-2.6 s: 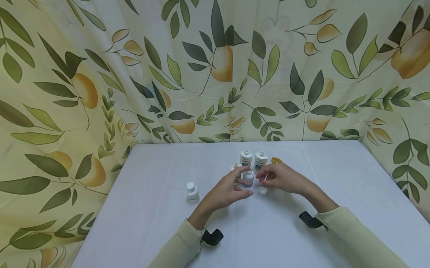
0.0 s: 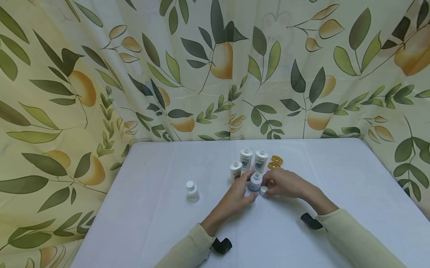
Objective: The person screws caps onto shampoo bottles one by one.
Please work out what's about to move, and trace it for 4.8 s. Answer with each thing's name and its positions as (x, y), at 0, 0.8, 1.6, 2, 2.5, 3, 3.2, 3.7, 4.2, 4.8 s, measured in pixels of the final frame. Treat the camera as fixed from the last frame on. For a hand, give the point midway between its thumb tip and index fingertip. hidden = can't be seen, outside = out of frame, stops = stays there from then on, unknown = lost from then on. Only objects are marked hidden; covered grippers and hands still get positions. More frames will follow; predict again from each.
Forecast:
small round white bottle with blue label: (255, 182) (255, 186) (243, 173) (237, 169) (234, 166) (232, 163) (235, 164) (238, 167) stops
white screw cap: (263, 191) (265, 183) (259, 166) (256, 161) (254, 155) (251, 151) (248, 150) (243, 150) stops
left hand: (263, 181) (266, 187) (252, 171) (247, 167) (242, 163) (240, 161) (243, 162) (246, 165) stops
right hand: (270, 191) (271, 185) (265, 166) (262, 162) (261, 156) (259, 152) (257, 150) (253, 150) stops

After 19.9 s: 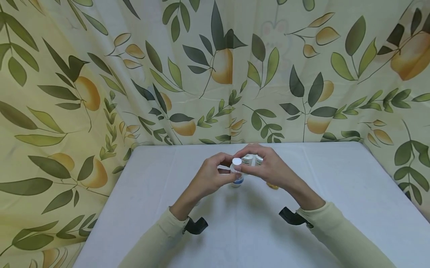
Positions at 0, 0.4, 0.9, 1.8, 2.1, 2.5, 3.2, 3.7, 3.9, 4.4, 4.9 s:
small round white bottle with blue label: (237, 173) (232, 176) (222, 181) (213, 188) (212, 188) (210, 190) (209, 193) stops
white screw cap: (236, 162) (230, 166) (221, 171) (213, 178) (212, 179) (209, 181) (207, 184) stops
left hand: (246, 168) (241, 171) (232, 178) (222, 184) (220, 185) (218, 186) (216, 189) (215, 191) (215, 191) (215, 191) (218, 187)
right hand: (242, 164) (236, 167) (227, 172) (219, 179) (217, 179) (215, 181) (213, 184) (212, 186) (212, 187) (213, 186) (222, 182)

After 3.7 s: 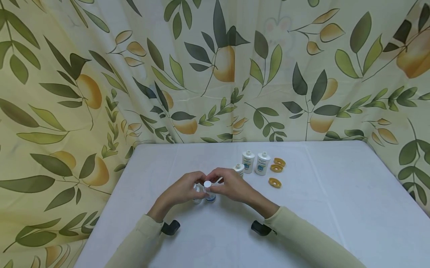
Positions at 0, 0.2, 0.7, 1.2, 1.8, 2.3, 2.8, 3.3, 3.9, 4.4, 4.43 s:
left hand: (216, 190) (217, 190) (216, 189) (220, 186) (233, 170) (245, 165) (248, 166) (246, 166) (248, 169) (248, 172) (248, 172)
right hand: (214, 185) (214, 186) (214, 185) (224, 181) (249, 176) (264, 174) (275, 175) (279, 177) (279, 183) stops

